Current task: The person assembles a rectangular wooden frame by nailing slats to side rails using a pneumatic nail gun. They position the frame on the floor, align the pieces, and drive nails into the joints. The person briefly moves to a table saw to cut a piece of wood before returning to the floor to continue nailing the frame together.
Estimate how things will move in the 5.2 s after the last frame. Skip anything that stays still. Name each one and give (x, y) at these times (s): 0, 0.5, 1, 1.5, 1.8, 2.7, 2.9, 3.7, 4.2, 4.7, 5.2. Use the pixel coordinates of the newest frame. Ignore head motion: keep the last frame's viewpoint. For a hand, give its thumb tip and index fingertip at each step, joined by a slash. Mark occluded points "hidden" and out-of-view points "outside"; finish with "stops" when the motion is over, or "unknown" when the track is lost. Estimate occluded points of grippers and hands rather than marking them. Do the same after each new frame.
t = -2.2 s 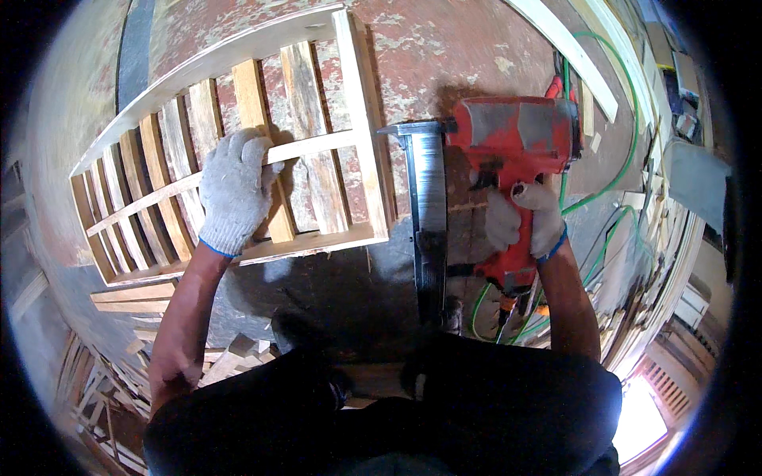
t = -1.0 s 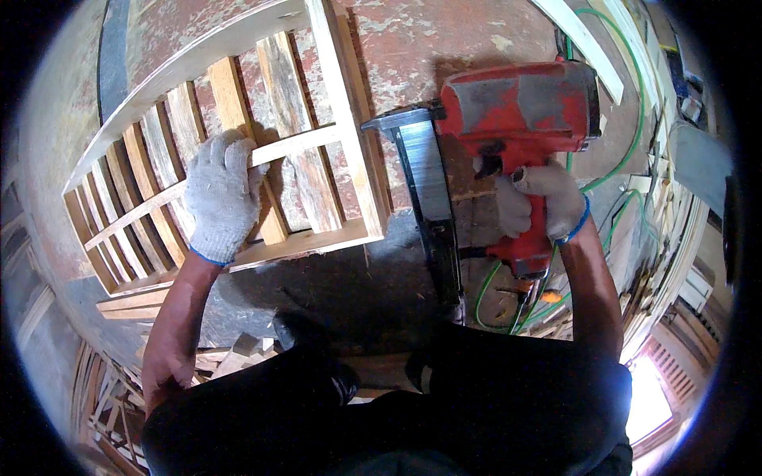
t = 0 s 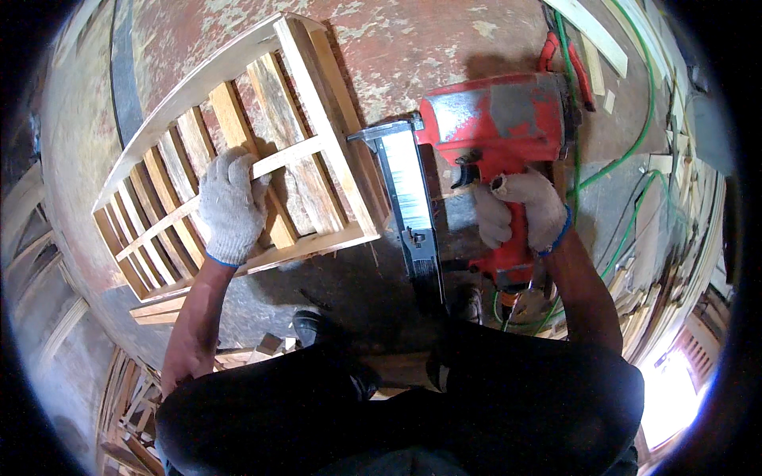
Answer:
slatted wooden frame: (221, 178) (224, 179) (214, 186) (200, 201) (193, 200) (135, 122) (136, 114) (186, 113) (252, 181) (260, 170) (259, 169)
red pneumatic nail gun: (479, 167) (479, 173) (474, 179) (485, 180) (490, 177) (488, 182) (484, 184) (527, 203) (630, 191) (614, 148) (617, 138)
left hand: (260, 176)/(250, 157) (259, 178)/(251, 156) (262, 175)/(251, 156) (256, 277)/(237, 254) (242, 265)/(238, 257) (59, 169)/(34, 155) (119, 168)/(78, 159) (200, 175)/(170, 153) (260, 198)/(238, 154) (276, 177)/(253, 137) (275, 177)/(253, 138)
right hand: (501, 183)/(507, 209) (501, 185)/(500, 209) (489, 188)/(495, 217) (497, 186)/(488, 192) (499, 185)/(492, 192) (497, 192)/(486, 187) (495, 195)/(481, 198) (530, 226)/(524, 223) (641, 222)/(620, 193) (623, 166)/(620, 179) (635, 146)/(633, 170)

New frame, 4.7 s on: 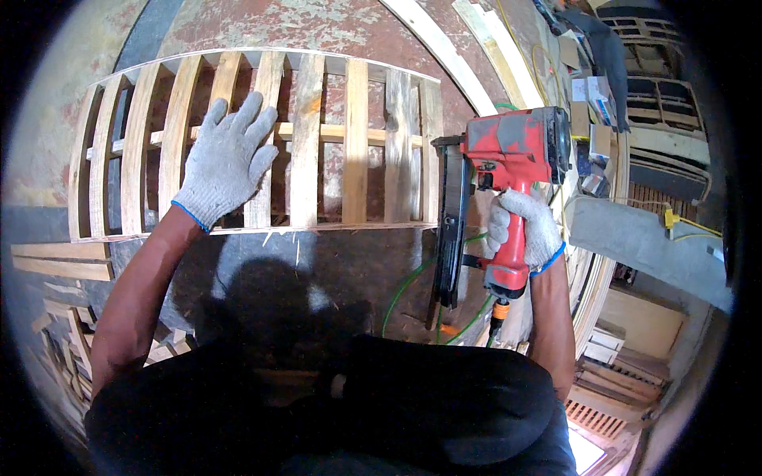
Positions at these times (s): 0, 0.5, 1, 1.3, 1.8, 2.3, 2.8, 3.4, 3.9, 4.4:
slatted wooden frame: (256, 137) (255, 135) (257, 136) (256, 138) (258, 138) (254, 136) (251, 136) (250, 135) (240, 135) (239, 134)
red pneumatic nail gun: (502, 184) (504, 183) (507, 182) (507, 179) (503, 174) (501, 173) (483, 169) (472, 166) (445, 155) (442, 144)
right hand: (507, 192)/(504, 203) (515, 186)/(512, 200) (524, 174)/(520, 195) (521, 175)/(516, 193) (507, 180)/(511, 192) (496, 186)/(498, 196) (481, 179)/(483, 185) (464, 170)/(471, 190) (437, 170)/(444, 177) (445, 163)/(451, 168)

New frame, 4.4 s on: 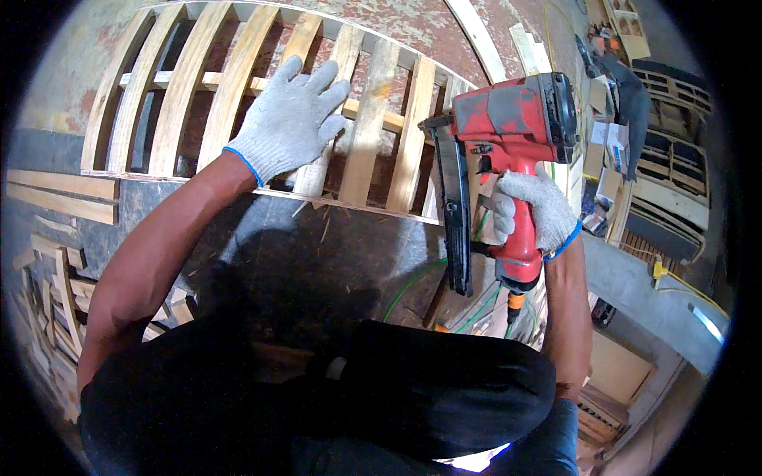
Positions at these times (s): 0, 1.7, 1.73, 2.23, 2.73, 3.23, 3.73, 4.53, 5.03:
slatted wooden frame: (300, 98) (296, 92) (300, 92) (325, 120) (326, 118) (325, 117) (318, 115) (317, 114) (304, 116)
red pneumatic nail gun: (502, 161) (478, 183) (483, 190) (488, 180) (471, 173) (468, 169) (445, 158) (408, 148) (364, 132)
left hand: (340, 117)/(339, 85) (134, 62)/(129, 54) (120, 73)/(114, 67) (143, 140)/(140, 131) (142, 141)/(145, 133) (137, 136)/(153, 144) (140, 137)/(157, 133) (146, 135)/(166, 132) (147, 140)/(167, 136)
right hand: (502, 178)/(503, 183) (459, 194)/(465, 206) (464, 199)/(470, 211) (479, 196)/(483, 207) (468, 188)/(471, 204) (457, 182)/(464, 203) (444, 180)/(451, 195) (386, 174)/(404, 200) (347, 160)/(367, 186)

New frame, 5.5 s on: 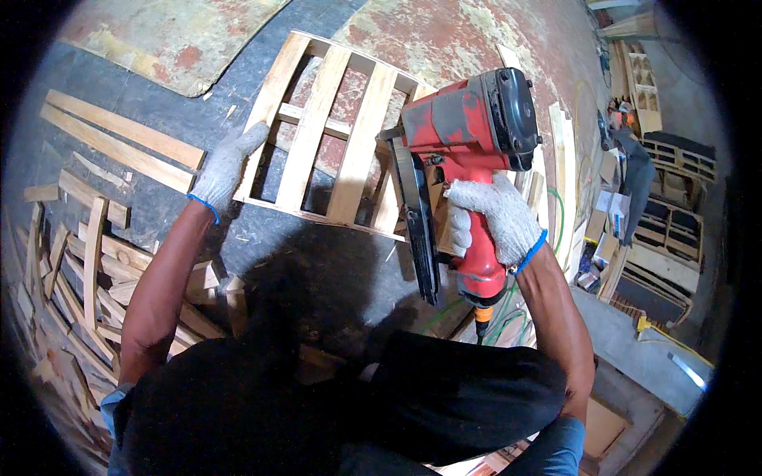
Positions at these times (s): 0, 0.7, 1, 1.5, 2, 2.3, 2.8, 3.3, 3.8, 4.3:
slatted wooden frame: (402, 152) (405, 155) (402, 156) (403, 156) (408, 150) (405, 145) (403, 156) (414, 163) (419, 163) (403, 157)
red pneumatic nail gun: (462, 169) (444, 156) (425, 145) (384, 130) (367, 115) (337, 100) (323, 112) (447, 195) (477, 336) (446, 340)
left hand: (265, 126)/(272, 129) (266, 133)/(271, 131) (271, 129)/(272, 129) (275, 133)/(265, 132) (274, 131)/(271, 130) (273, 133)/(270, 132) (273, 135)/(271, 132) (266, 128)/(270, 127) (285, 107)/(273, 84) (306, 77)/(294, 71)
right hand: (448, 189)/(455, 207) (422, 189)/(432, 209) (402, 173)/(416, 191) (358, 155)/(376, 167) (337, 143)/(356, 155) (308, 129)/(332, 143) (278, 141)/(298, 156) (413, 212)/(435, 240) (482, 348)/(488, 336) (435, 361)/(458, 346)

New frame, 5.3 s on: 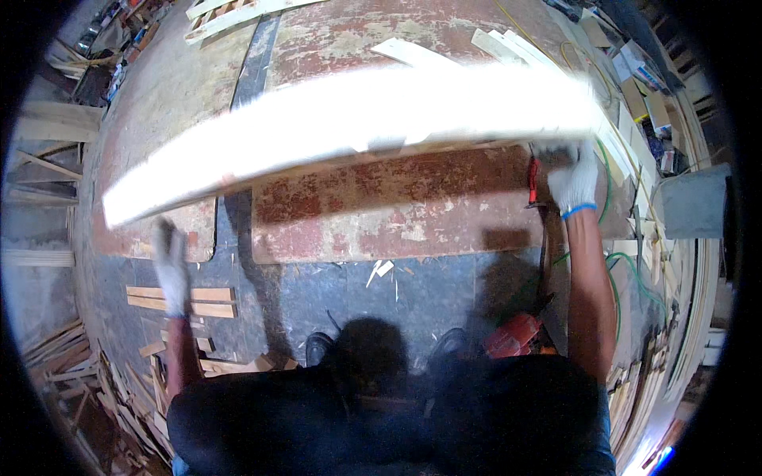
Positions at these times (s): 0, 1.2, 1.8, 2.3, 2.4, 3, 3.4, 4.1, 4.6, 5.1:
slatted wooden frame: (345, 125) (354, 186) stops
long wooden slat: (179, 306) (179, 306) (179, 306) (182, 312) (210, 311) (310, 291) (318, 242) (380, 236) (388, 238) (375, 246)
left hand: (177, 232)/(167, 222) (303, 264)/(303, 250) (229, 336)/(220, 324) (212, 313)/(211, 307) (258, 316)/(251, 307) (386, 290)/(382, 268) (386, 258)/(375, 234) (385, 251)/(372, 219) (387, 257)/(377, 215) (396, 258)/(396, 219)
right hand: (585, 132)/(556, 125) (488, 215)/(496, 215) (505, 203)/(515, 203) (500, 221)/(512, 206) (480, 230)/(488, 209) (453, 250)/(461, 251) (454, 211)/(462, 219) (421, 229)/(426, 232) (405, 231)/(413, 233) (407, 240)/(413, 234)

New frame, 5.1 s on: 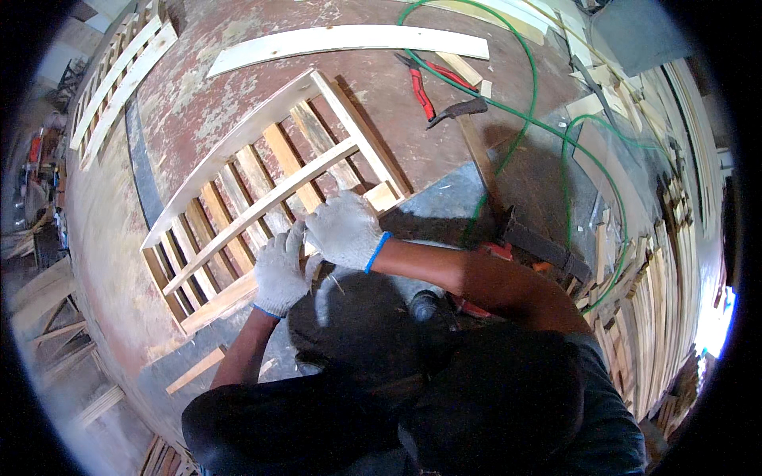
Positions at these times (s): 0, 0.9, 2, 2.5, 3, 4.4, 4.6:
long wooden slat: (288, 259) (289, 255) (296, 281) (279, 269) stops
long wooden slat: (195, 370) (195, 370) (195, 370) (195, 370) (205, 353) (209, 202) (214, 181)
wooden-handled claw hammer: (475, 145) (475, 141) (506, 158) hidden hidden hidden hidden
left hand: (318, 257)/(297, 222) (320, 256)/(300, 220) (330, 263)/(313, 233) (226, 334)/(210, 320) (232, 346)/(220, 330) (183, 220)/(196, 211) (183, 204)/(196, 196)
right hand: (314, 237)/(321, 226) (473, 164)/(490, 157) (499, 174)/(513, 168) (508, 154)/(532, 145) (408, 176)/(412, 174) (374, 103)/(363, 118) (359, 92)/(351, 102)

